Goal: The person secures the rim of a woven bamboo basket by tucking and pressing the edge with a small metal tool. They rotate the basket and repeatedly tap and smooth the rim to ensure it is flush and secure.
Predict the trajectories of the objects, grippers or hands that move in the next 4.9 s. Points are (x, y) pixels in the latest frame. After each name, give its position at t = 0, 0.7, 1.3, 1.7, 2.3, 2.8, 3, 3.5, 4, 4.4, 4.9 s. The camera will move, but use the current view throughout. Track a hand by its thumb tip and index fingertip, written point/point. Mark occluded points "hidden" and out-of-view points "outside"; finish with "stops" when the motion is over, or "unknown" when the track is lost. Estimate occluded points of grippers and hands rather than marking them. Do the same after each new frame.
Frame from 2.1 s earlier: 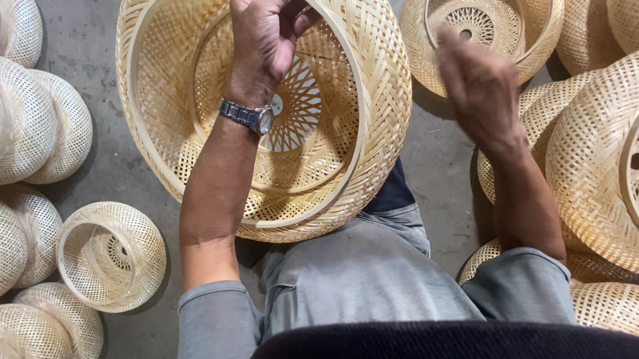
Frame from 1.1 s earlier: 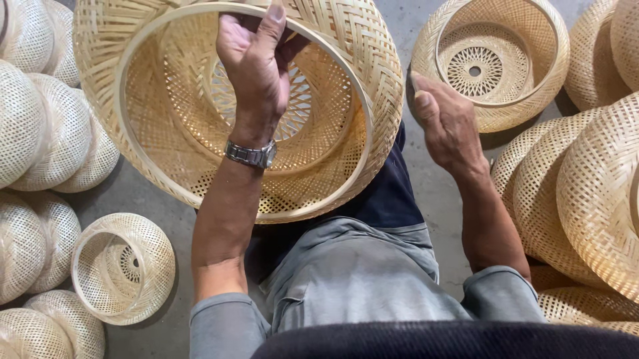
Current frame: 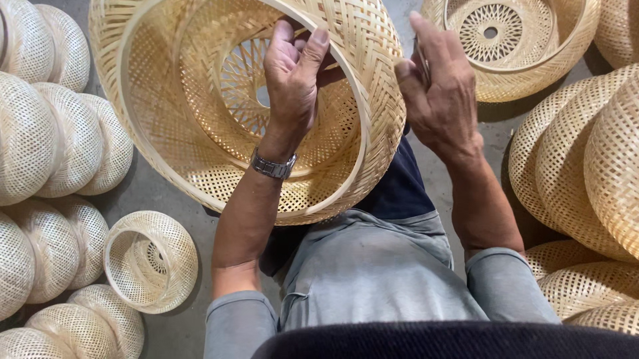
large woven bamboo basket: (248, 90) (217, 82) (222, 85) (218, 86) stops
knife with wooden handle: (423, 66) hidden hidden hidden (399, 115) (414, 110) (414, 105) (417, 106) (416, 115) (411, 109) (412, 106)
left hand: (322, 30)/(319, 16) (300, 32)/(281, 14) (310, 36)/(296, 31) (312, 36)/(300, 28) (313, 37)/(300, 26) (315, 38)/(303, 28) (315, 36)/(301, 30) (308, 40)/(295, 19) (311, 41)/(300, 28) stops
right hand: (400, 63)/(413, 22) (404, 67)/(405, 42) (361, 68)/(382, 82) (355, 67)/(379, 79) (360, 59)/(371, 73) (366, 51)/(373, 81) (362, 51)/(373, 75) (365, 53)/(372, 78) (361, 65)/(378, 80) (362, 52)/(368, 73) (363, 50)/(371, 77)

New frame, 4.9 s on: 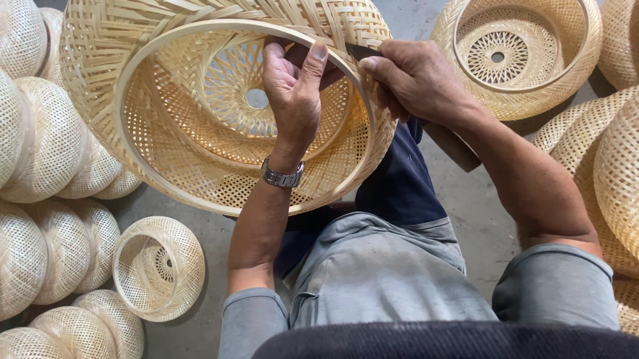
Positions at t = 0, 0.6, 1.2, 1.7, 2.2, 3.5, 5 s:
large woven bamboo basket: (229, 93) (232, 94) (263, 97) (255, 97) (252, 98) (246, 99) (282, 84)
knife with wooden handle: (414, 110) (415, 112) (429, 91) (436, 111) (433, 104) (453, 89) (441, 86)
left hand: (318, 47)/(308, 36) (324, 42)/(307, 27) (332, 48)/(325, 33) (333, 60)/(328, 38) (365, 85)/(324, 42) (360, 86)/(321, 45) (342, 80)/(323, 32)
right hand: (367, 57)/(375, 83) (371, 82)/(376, 88) (385, 86)/(381, 49) (381, 106)/(377, 62) (388, 96)/(371, 66) (380, 108)/(370, 72) (404, 90)/(413, 27)

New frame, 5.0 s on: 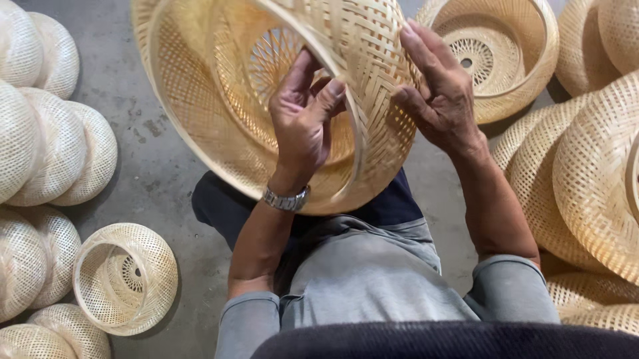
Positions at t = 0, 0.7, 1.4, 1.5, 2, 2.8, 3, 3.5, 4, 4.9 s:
large woven bamboo basket: (278, 85) (212, 131) (247, 126) (251, 126) (266, 126) (252, 94) (247, 100) (236, 102) (227, 101) (223, 102)
knife with wooden handle: (431, 90) (381, 62) (394, 81) (401, 78) (407, 79) (418, 115) (421, 124) (427, 145) (452, 144) (470, 109)
left hand: (338, 82)/(319, 36) (271, 82)/(252, 57) (270, 43)/(263, 32) (275, 44)/(269, 35) (271, 23)/(275, 30) (348, 71)/(348, 63) (342, 71)/(343, 62) (331, 77)/(343, 65) (363, 107)/(337, 66) (361, 103)/(341, 67)
right hand: (397, 93)/(404, 35) (348, 112)/(341, 14) (360, 102)/(361, 32) (371, 84)/(372, 22) (362, 97)/(366, 30) (372, 183)/(391, 135) (408, 153)/(421, 111) (374, 143)/(382, 96) (416, 111)/(422, 117) (398, 111)/(373, 97)

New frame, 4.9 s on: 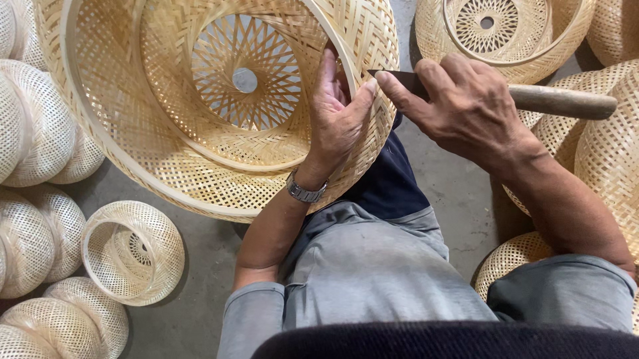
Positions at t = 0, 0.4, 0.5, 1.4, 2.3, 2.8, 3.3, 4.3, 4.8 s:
knife with wooden handle: (491, 92) (492, 97) (492, 103) (491, 113) (470, 95) (467, 89) (477, 96) (452, 45) (454, 38)
left hand: (369, 82)/(348, 40) (369, 82)/(347, 42) (370, 83)/(353, 44) (368, 84)/(356, 49) (366, 82)/(358, 52) (366, 83)/(354, 48) (365, 81)/(358, 58) (359, 76)/(353, 67) (361, 79)/(354, 67)
right hand: (409, 93)/(382, 77) (406, 91)/(381, 72) (411, 90)/(383, 70) (404, 98)/(378, 76) (398, 89)/(371, 69) (393, 89)/(380, 63) (404, 92)/(376, 77) (381, 81)/(372, 54) (386, 81)/(373, 56)

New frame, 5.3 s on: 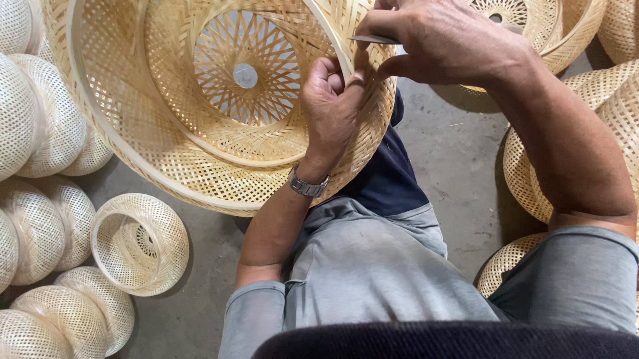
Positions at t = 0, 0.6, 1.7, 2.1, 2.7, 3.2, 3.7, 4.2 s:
knife with wooden handle: (436, 36) (436, 44) (447, 82) (435, 92) (435, 97) (428, 102) (435, 96) (422, 81)
left hand: (359, 69)/(354, 62) (359, 68)/(354, 59) (365, 78)/(349, 44) (364, 77)/(346, 44) (363, 78)/(349, 49) (364, 77)/(357, 56) (364, 82)/(345, 45) (362, 69)/(363, 41)
right hand: (377, 78)/(363, 43) (376, 86)/(360, 55) (383, 98)/(380, 45) (375, 96)/(369, 57) (375, 103)/(378, 63) (377, 108)/(374, 66) (378, 91)/(391, 42) (369, 109)/(404, 16)

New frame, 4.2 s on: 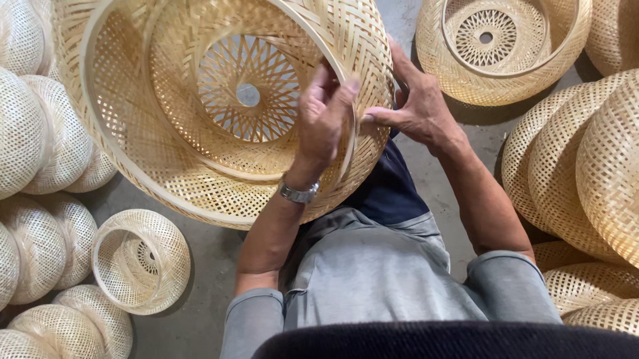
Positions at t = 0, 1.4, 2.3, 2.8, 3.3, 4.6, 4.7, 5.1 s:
large woven bamboo basket: (224, 92) (211, 98) (209, 97) (208, 98) (209, 97) (206, 91) stops
knife with wooden handle: (409, 92) (437, 49) (432, 51) (421, 50) (426, 54) (412, 71) (413, 73) (412, 76)
right hand: (361, 119)/(390, 32) (368, 88)/(353, 60) (374, 84)/(354, 62) (370, 90)/(353, 65) (385, 68)/(370, 48) (356, 52)/(361, 41) (357, 52)/(363, 42) (366, 50)/(363, 23)

